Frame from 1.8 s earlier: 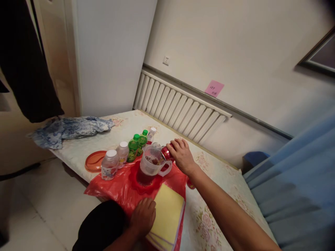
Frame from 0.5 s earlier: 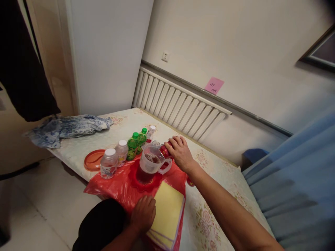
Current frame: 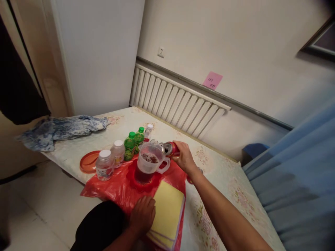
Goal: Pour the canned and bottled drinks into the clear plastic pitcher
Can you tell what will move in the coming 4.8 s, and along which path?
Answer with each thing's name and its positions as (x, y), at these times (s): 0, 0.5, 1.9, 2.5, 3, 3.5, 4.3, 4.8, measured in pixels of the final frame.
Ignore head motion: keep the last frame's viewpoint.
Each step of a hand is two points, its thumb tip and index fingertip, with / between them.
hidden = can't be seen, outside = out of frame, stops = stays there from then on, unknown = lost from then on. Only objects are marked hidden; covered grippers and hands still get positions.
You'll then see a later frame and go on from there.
red drink can: (171, 149) (179, 161) stops
red drink can: (190, 179) (190, 179) (192, 167) (170, 149) (166, 149) stops
right hand: (172, 155)/(172, 142) (175, 164)/(179, 159) (190, 170)/(194, 160) (175, 153)/(173, 141) (170, 149)/(166, 141) (169, 147)/(165, 141) stops

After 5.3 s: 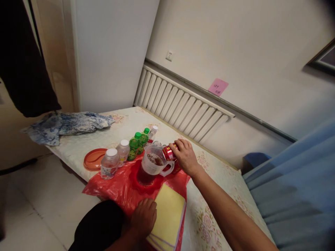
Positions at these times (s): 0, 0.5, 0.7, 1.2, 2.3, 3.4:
red drink can: (170, 152) (170, 152) (170, 152) (169, 153) (191, 172) (186, 174)

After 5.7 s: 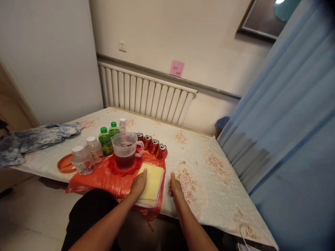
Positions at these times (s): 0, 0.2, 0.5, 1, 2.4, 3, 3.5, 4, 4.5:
red drink can: (161, 151) (161, 151) (161, 151) (161, 151) (152, 160) (145, 168) (143, 171) (142, 173) (142, 174)
clear plastic pitcher: (125, 151) (125, 151) (125, 151) (125, 151) (125, 151) (125, 151) (125, 151) (124, 151) (126, 144)
left hand: (146, 169)/(148, 180) (145, 169)/(147, 179) (144, 170)/(145, 180) (147, 175)/(145, 179) (146, 173)/(148, 159) (142, 178)/(146, 162) (137, 181)/(143, 164) (134, 185)/(141, 166) (133, 186)/(141, 167)

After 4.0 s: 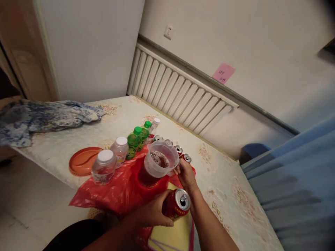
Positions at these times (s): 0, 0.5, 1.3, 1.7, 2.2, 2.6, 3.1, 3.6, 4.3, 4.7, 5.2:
red drink can: (176, 204) (178, 208) (171, 176) stops
clear plastic pitcher: (157, 164) (167, 158) (220, 194) (214, 200) (209, 199) (207, 199) (204, 198) stops
left hand: (171, 227)/(178, 195) (171, 231)/(178, 196) (168, 190)/(170, 169) (168, 188)/(170, 168) stops
right hand: (180, 159)/(179, 169) (190, 151)/(192, 161) (252, 178)/(259, 196) (242, 185)/(248, 205) (234, 182)/(243, 204) (231, 181)/(241, 202) (226, 179)/(238, 200) (224, 177)/(235, 195) stops

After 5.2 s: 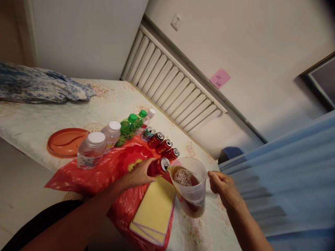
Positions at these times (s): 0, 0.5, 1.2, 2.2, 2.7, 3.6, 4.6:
clear plastic pitcher: (189, 186) (189, 186) (188, 187) (188, 187) (188, 186) (187, 187) (184, 172)

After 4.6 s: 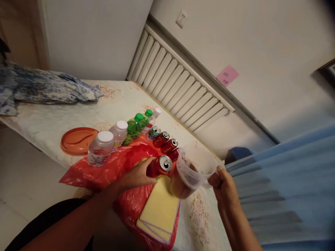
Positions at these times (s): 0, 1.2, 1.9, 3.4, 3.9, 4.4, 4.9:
red drink can: (160, 167) (169, 192) (182, 194) (194, 170) stops
clear plastic pitcher: (191, 172) hidden (155, 151) stops
left hand: (156, 180)/(160, 160) (160, 210)/(171, 183) (177, 207)/(184, 188) (176, 194)/(179, 186) stops

